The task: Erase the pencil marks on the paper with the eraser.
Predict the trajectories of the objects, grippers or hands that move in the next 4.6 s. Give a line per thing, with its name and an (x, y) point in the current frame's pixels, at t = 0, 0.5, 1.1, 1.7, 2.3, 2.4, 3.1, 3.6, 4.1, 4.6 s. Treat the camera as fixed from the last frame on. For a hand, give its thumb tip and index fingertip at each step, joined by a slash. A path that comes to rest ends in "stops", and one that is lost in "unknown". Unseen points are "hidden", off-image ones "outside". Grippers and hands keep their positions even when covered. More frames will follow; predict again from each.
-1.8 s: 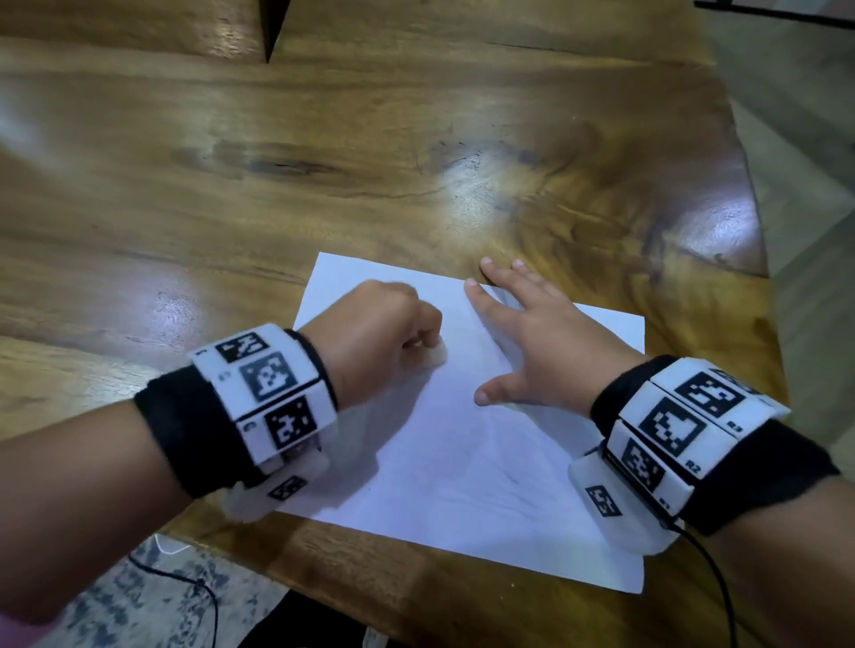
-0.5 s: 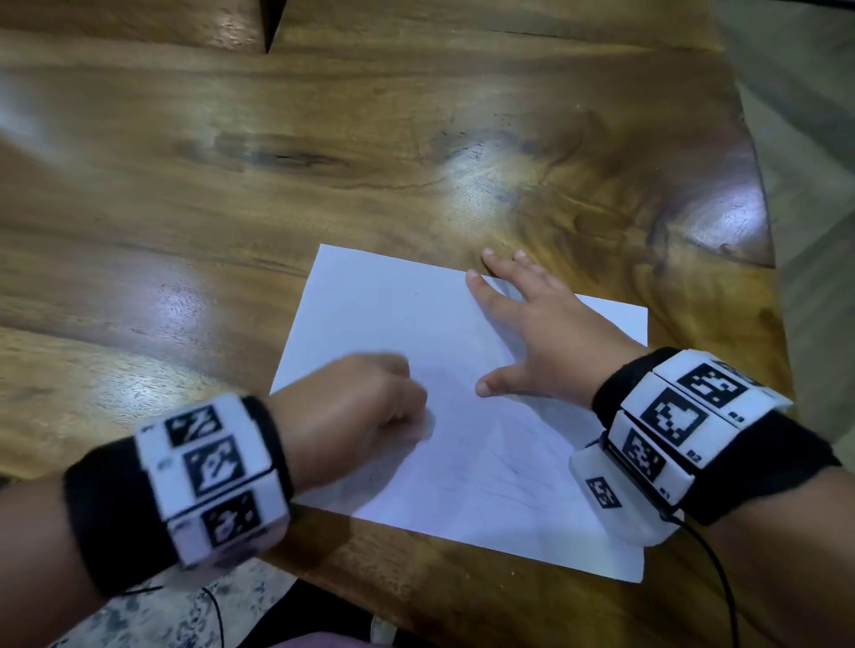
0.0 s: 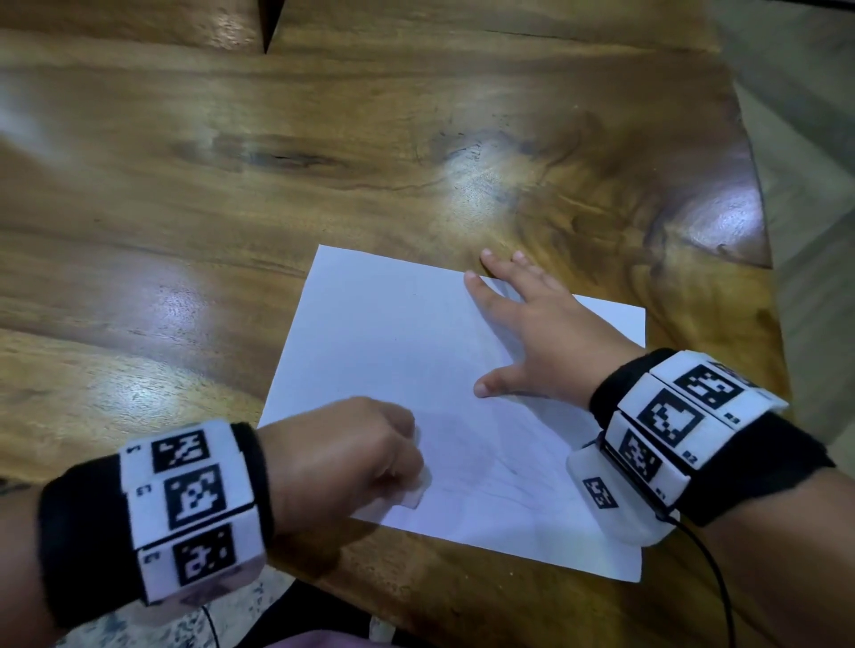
small white eraser: (413, 492) (428, 427) (379, 490) (438, 416) (425, 459) (453, 356) (470, 317) (473, 301) (484, 287) (483, 340)
left hand: (406, 492)/(413, 498) (424, 436)/(425, 442) (369, 491)/(361, 494) (442, 422)/(429, 435) (414, 454)/(427, 448) (451, 347)/(452, 346) (471, 313)/(470, 306) (467, 298)/(472, 295) (482, 277)/(486, 273) (475, 328)/(479, 334)
right hand: (465, 389)/(461, 264) (465, 389)/(461, 263) (465, 389)/(461, 263) (464, 388)/(461, 263) (499, 388)/(491, 272) (494, 386)/(491, 270) stops

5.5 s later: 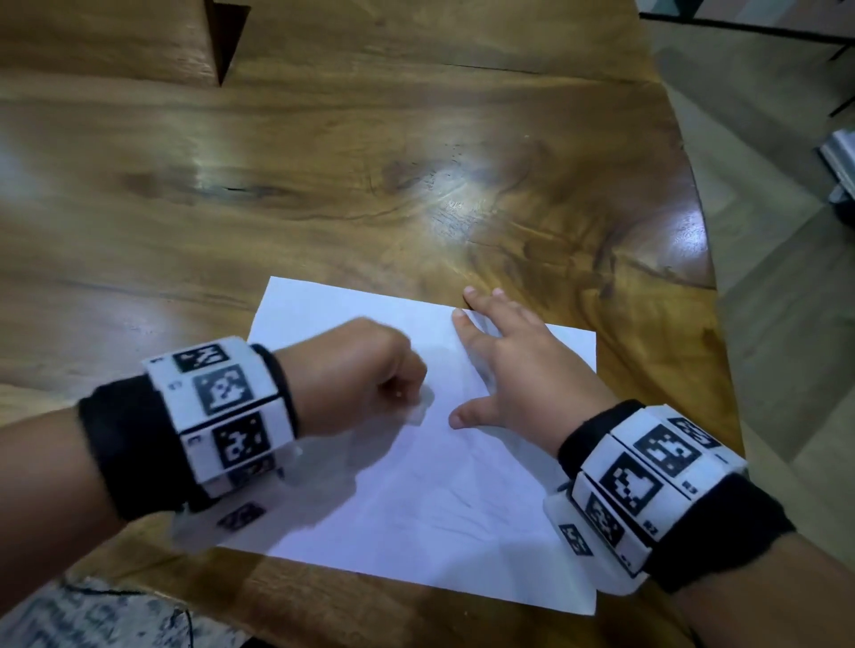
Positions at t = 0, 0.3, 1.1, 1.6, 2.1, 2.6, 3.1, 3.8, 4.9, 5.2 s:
small white eraser: (413, 412) (420, 353) (448, 351) (450, 374) (458, 336) (433, 362) (402, 445) (416, 396) (417, 410) (417, 468)
left hand: (425, 408)/(404, 406) (424, 345)/(418, 348) (448, 343)/(446, 340) (439, 358)/(451, 358) (456, 316)/(466, 313) (440, 355)/(434, 350) (411, 447)/(383, 455) (431, 395)/(413, 391) (435, 407)/(416, 406) (414, 469)/(402, 469)
right hand: (439, 417)/(445, 298) (440, 416)/(445, 299) (456, 420)/(462, 303) (455, 420)/(461, 304) (455, 420)/(461, 304) (448, 426)/(465, 302) (455, 419)/(466, 303) stops

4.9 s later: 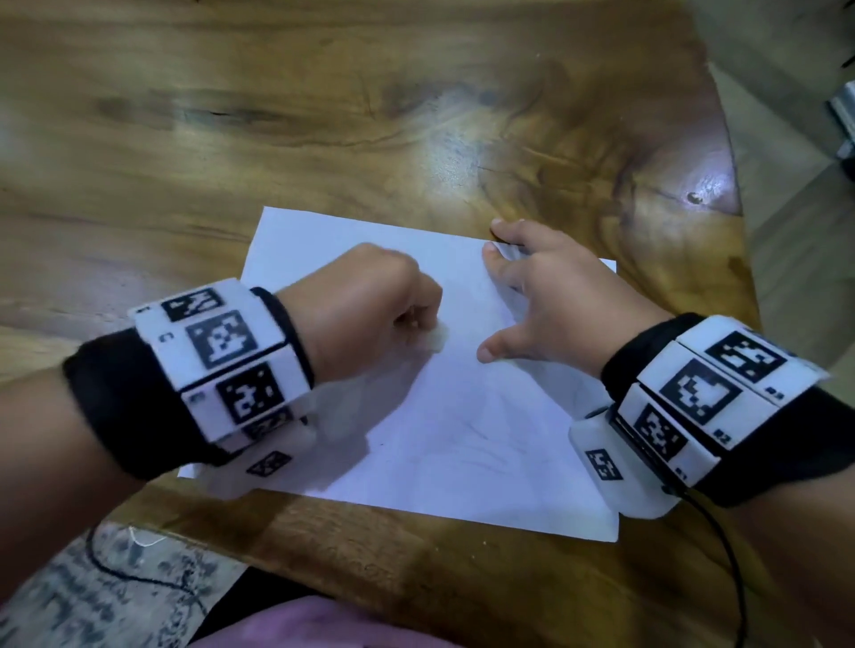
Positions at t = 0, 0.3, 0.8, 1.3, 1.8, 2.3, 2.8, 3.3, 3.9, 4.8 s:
small white eraser: (429, 339) (430, 397) (434, 344) (447, 317) (443, 358) (459, 337) (463, 366) (459, 401) (407, 461) (426, 463)
left hand: (448, 335)/(427, 336) (427, 398)/(415, 398) (442, 347)/(430, 349) (450, 307)/(453, 303) (446, 358)/(440, 357) (461, 335)/(454, 337) (468, 368)/(449, 375) (450, 402)/(435, 413) (400, 450)/(398, 456) (426, 450)/(417, 462)
right hand: (468, 355)/(478, 239) (469, 355)/(479, 237) (471, 352)/(478, 238) (475, 350)/(477, 243) (477, 349)/(479, 242) (482, 341)/(479, 240) (482, 335)/(476, 237) stops

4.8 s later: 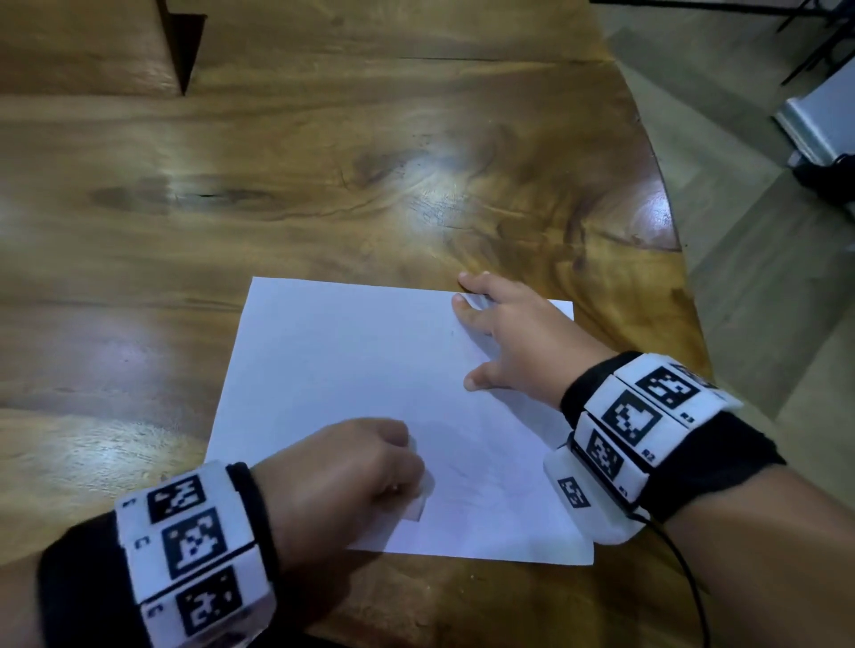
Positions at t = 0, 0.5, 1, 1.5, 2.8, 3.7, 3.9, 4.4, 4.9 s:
small white eraser: (412, 506) (427, 440) (407, 475) (463, 325) (458, 315) (474, 377) (480, 326) (463, 360) (481, 340)
left hand: (411, 494)/(403, 506) (417, 437)/(414, 445) (391, 479)/(390, 480) (464, 322)/(465, 318) (457, 304)/(457, 297) (473, 360)/(475, 364) (475, 310)/(481, 308) (457, 342)/(459, 346) (486, 318)/(487, 314)
right hand: (456, 378)/(447, 286) (455, 378)/(446, 286) (476, 387)/(470, 288) (469, 401)/(477, 287) (469, 402)/(476, 289) (470, 404)/(477, 291) (470, 404)/(479, 292) (480, 415)/(478, 293) (509, 433)/(485, 308)

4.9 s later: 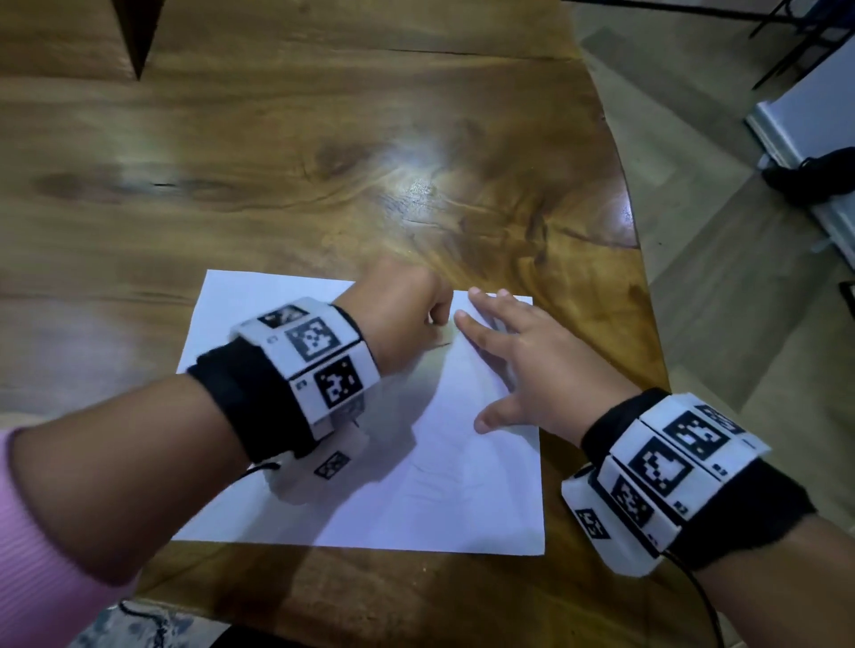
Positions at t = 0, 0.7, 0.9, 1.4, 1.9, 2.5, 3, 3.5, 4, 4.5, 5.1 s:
small white eraser: (440, 335) (418, 450) (437, 348) (442, 351) (435, 358) (423, 428) (379, 405) (395, 399) (355, 476) (371, 454) (380, 379)
white sheet of paper: (355, 408) (355, 408) (355, 408) (355, 408) (355, 408) (353, 416) (321, 392) stops
left hand: (444, 314)/(446, 309) (417, 447)/(408, 457) (435, 330)/(439, 331) (441, 333)/(442, 335) (437, 337)/(436, 342) (428, 418)/(410, 427) (394, 402)/(380, 395) (392, 396)/(385, 403) (337, 474)/(339, 485) (369, 450)/(354, 457) (392, 378)/(372, 386)
right hand: (465, 428)/(445, 304) (465, 427)/(447, 302) (465, 428)/(447, 302) (465, 428)/(447, 303) (466, 427)/(448, 302) (462, 430)/(443, 302) (430, 415)/(424, 294) (439, 432)/(429, 293) stops

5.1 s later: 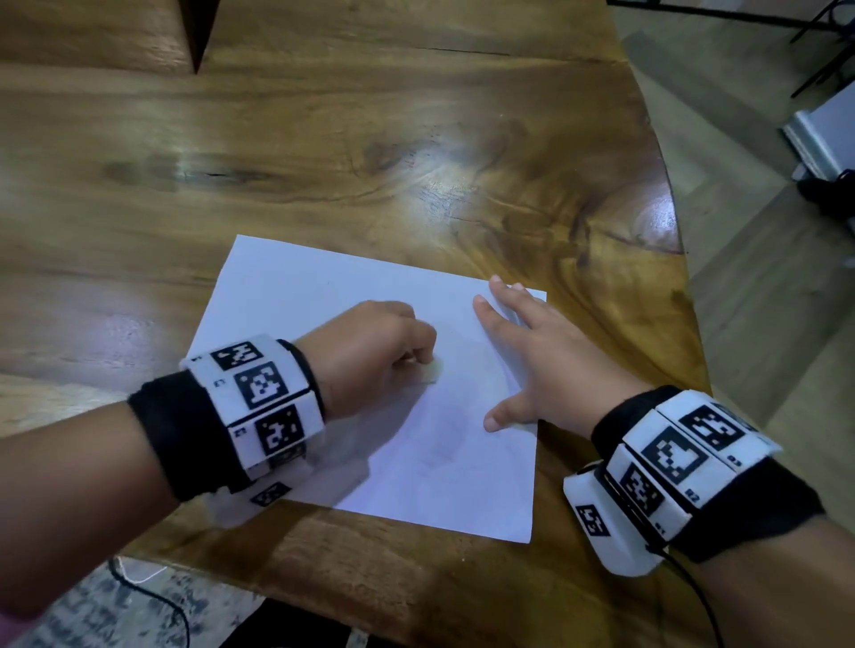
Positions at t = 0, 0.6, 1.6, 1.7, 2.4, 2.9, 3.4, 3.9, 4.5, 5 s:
small white eraser: (426, 371) (382, 486) (428, 417) (441, 409) (418, 482) (458, 293) (467, 302) (479, 320) (474, 308) (480, 349)
left hand: (438, 371)/(418, 378) (366, 462)/(352, 481) (435, 420)/(420, 423) (443, 416)/(432, 419) (419, 464)/(423, 477) (462, 285)/(464, 278) (465, 292)/(470, 288) (481, 306)/(482, 303) (480, 309)/(477, 299) (477, 334)/(487, 330)
right hand: (476, 427)/(470, 290) (477, 428)/(471, 290) (477, 427)/(471, 290) (477, 427)/(470, 290) (482, 414)/(506, 272) (482, 398)/(510, 287) (481, 398)/(508, 284) (484, 399)/(508, 286) (484, 398)/(501, 277) (483, 397)/(502, 278)

